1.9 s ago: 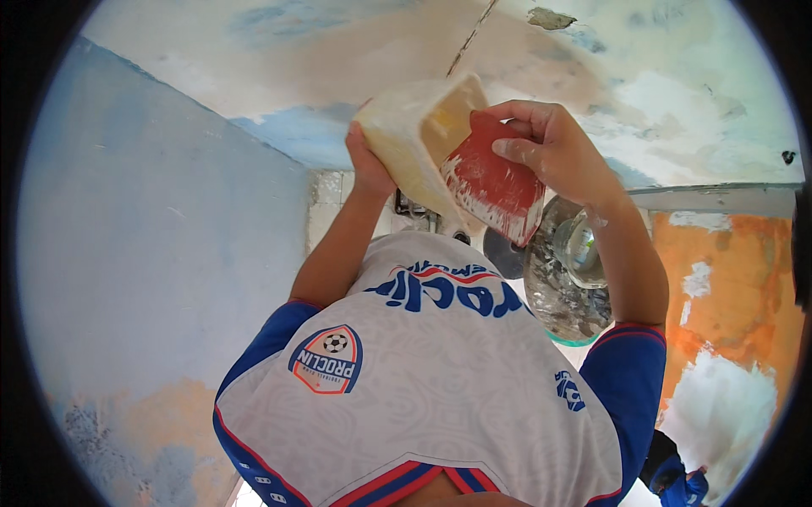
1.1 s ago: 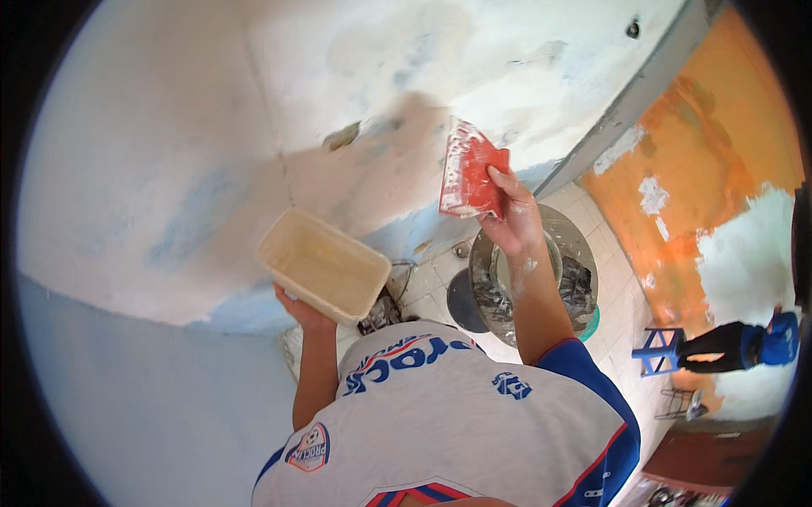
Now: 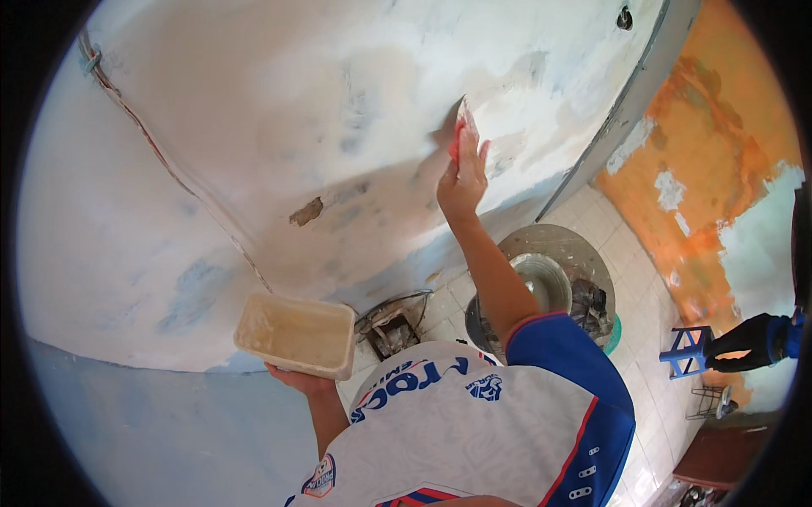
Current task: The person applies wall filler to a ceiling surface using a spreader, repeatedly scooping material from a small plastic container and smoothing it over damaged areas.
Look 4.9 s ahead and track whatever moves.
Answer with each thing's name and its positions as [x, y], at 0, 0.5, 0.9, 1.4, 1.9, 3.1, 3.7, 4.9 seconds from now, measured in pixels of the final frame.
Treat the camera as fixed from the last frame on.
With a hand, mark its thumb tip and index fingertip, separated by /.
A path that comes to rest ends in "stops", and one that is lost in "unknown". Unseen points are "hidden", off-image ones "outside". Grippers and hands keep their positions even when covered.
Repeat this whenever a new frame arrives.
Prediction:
cream plastic filler container: [294, 336] [303, 339] [311, 345] [322, 343] [334, 334] [330, 346] [332, 350] [283, 449]
red plastic spreader: [463, 129] [492, 130] [500, 129] [527, 110] [501, 113] [469, 131] [414, 194] [268, 479]
left hand: [268, 356]/[276, 322] [274, 362]/[281, 325] [284, 372]/[289, 335] [295, 370]/[301, 335] [306, 361]/[311, 327] [306, 371]/[314, 338] [307, 375]/[310, 336] [240, 477]/[234, 444]
right hand: [463, 149]/[468, 125] [487, 143]/[495, 119] [488, 145]/[498, 123] [508, 129]/[518, 108] [498, 138]/[498, 116] [468, 157]/[465, 134] [433, 213]/[422, 192] [295, 476]/[267, 474]

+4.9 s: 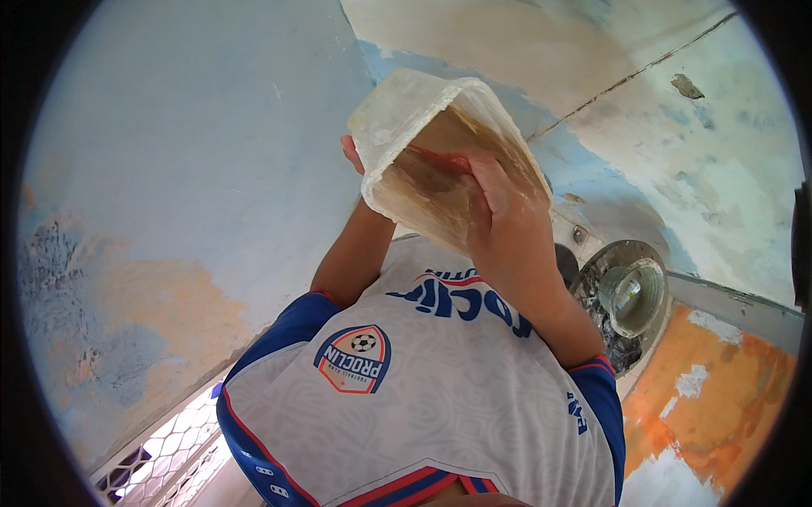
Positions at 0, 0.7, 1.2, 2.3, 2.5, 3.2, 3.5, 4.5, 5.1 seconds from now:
cream plastic filler container: [438, 158] [438, 161] [447, 154] [491, 122] [512, 123] [563, 151] [567, 153] [573, 154] [572, 160]
red plastic spreader: [438, 162] [458, 186] [481, 192] [758, 240] [782, 239] [778, 220] [761, 229] [742, 200] [768, 221]
left hand: [326, 136]/[390, 97] [340, 130]/[399, 93] [351, 120]/[405, 94] [436, 97]/[474, 78] [471, 102]/[503, 85] [540, 122]/[560, 117] [540, 124]/[563, 115] [543, 127]/[566, 117] [541, 130]/[562, 120]
right hand: [475, 194]/[463, 155] [486, 187]/[476, 161] [522, 188]/[506, 160] [756, 241]/[758, 234] [777, 237]/[785, 239] [763, 212]/[775, 214] [754, 223]/[767, 224] [732, 206]/[749, 204] [753, 214]/[768, 216]

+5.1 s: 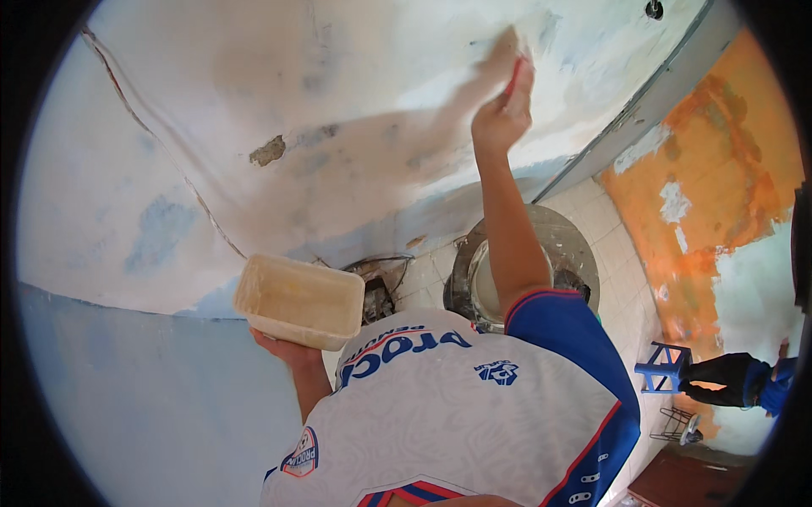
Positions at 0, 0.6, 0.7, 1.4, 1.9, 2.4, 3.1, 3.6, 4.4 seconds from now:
cream plastic filler container: [298, 302] [301, 310] [299, 312] [300, 323] [306, 321] [297, 312] stops
red plastic spreader: [519, 66] [488, 63] [442, 83] [494, 73] [493, 67] [542, 45] [441, 110] [432, 102] [528, 50]
left hand: [252, 323]/[263, 288] [252, 337]/[265, 299] [252, 337]/[266, 300] [253, 350]/[264, 312] [261, 344]/[273, 310] [257, 337]/[269, 303] [255, 331]/[267, 295] stops
right hand: [497, 88]/[512, 63] [470, 87]/[482, 60] [442, 105]/[446, 76] [483, 100]/[488, 70] [483, 92]/[493, 63] [528, 61]/[541, 43] [462, 120]/[470, 94] [452, 121]/[458, 91] [519, 59]/[533, 40]

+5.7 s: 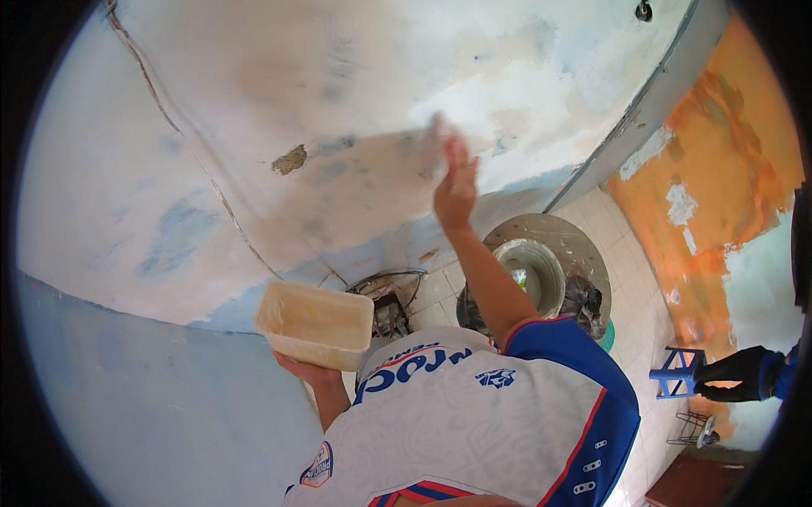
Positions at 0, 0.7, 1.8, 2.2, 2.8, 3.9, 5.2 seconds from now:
cream plastic filler container: [315, 324] [294, 333] [267, 354] [264, 354] [289, 320] [324, 274] [293, 329]
red plastic spreader: [450, 139] [510, 91] [509, 110] [486, 113] [539, 84] [533, 97] [259, 345]
left hand: [271, 350]/[282, 315] [248, 353]/[263, 321] [226, 371]/[240, 341] [222, 364]/[238, 335] [241, 337]/[259, 303] [266, 283]/[288, 250] [233, 343]/[250, 301]
right hand: [452, 165]/[456, 141] [500, 104]/[516, 81] [496, 126]/[513, 108] [475, 127]/[488, 107] [530, 94]/[536, 82] [528, 108]/[533, 99] [270, 352]/[272, 345]

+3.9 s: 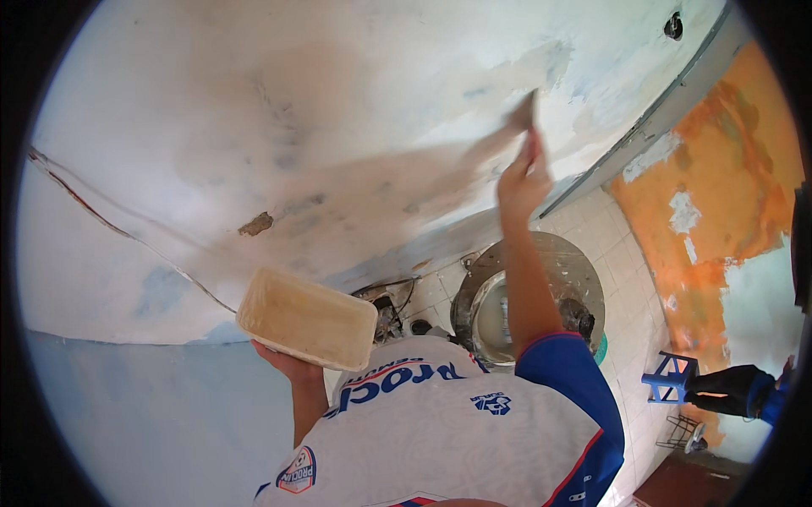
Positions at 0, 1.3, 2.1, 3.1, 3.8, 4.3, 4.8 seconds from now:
cream plastic filler container: [307, 319] [282, 366] [268, 378] [257, 367] [253, 371] [294, 353] [288, 309]
red plastic spreader: [534, 127] [250, 404] [248, 389] [235, 410] [252, 374] [369, 328] [529, 209]
left hand: [251, 332]/[269, 295] [228, 377]/[239, 338] [213, 394]/[224, 359] [207, 391]/[210, 354] [211, 392]/[215, 354] [233, 363]/[248, 327] [236, 319]/[253, 282]
right hand: [528, 141]/[534, 128] [260, 411]/[260, 406] [263, 402]/[255, 395] [249, 419]/[245, 409] [275, 385]/[266, 371] [388, 345]/[380, 309] [542, 229]/[538, 207]

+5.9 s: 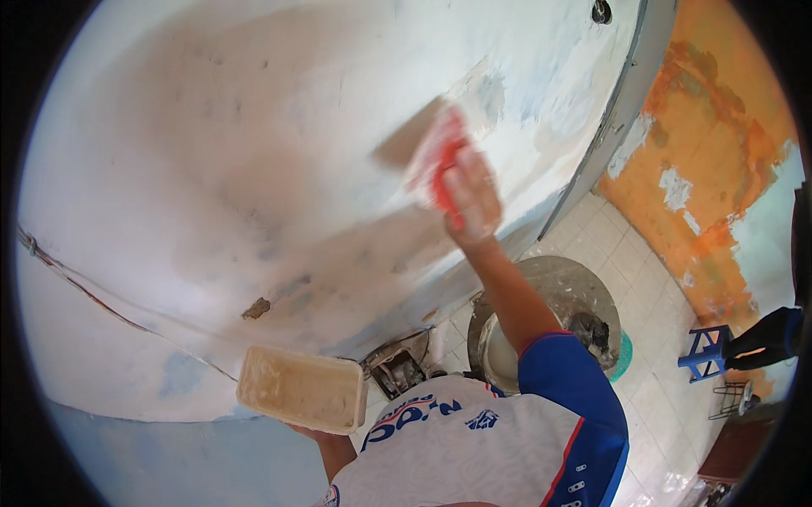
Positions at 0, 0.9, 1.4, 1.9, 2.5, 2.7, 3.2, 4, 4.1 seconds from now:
cream plastic filler container: hidden hidden [291, 402] [279, 420] [282, 424] [286, 424] [296, 421] [313, 404] [313, 405]
red plastic spreader: [439, 158] [438, 137] [475, 123] [508, 81] [534, 121] [534, 93] [543, 73] [522, 75] [513, 73]
right hand: [450, 186]/[446, 164] [450, 170]/[449, 138] [473, 139]/[476, 102] [505, 105]/[509, 75] [554, 122]/[553, 115] [548, 93]/[552, 90] [557, 75]/[557, 66] [513, 95]/[525, 71] [513, 95]/[525, 71]

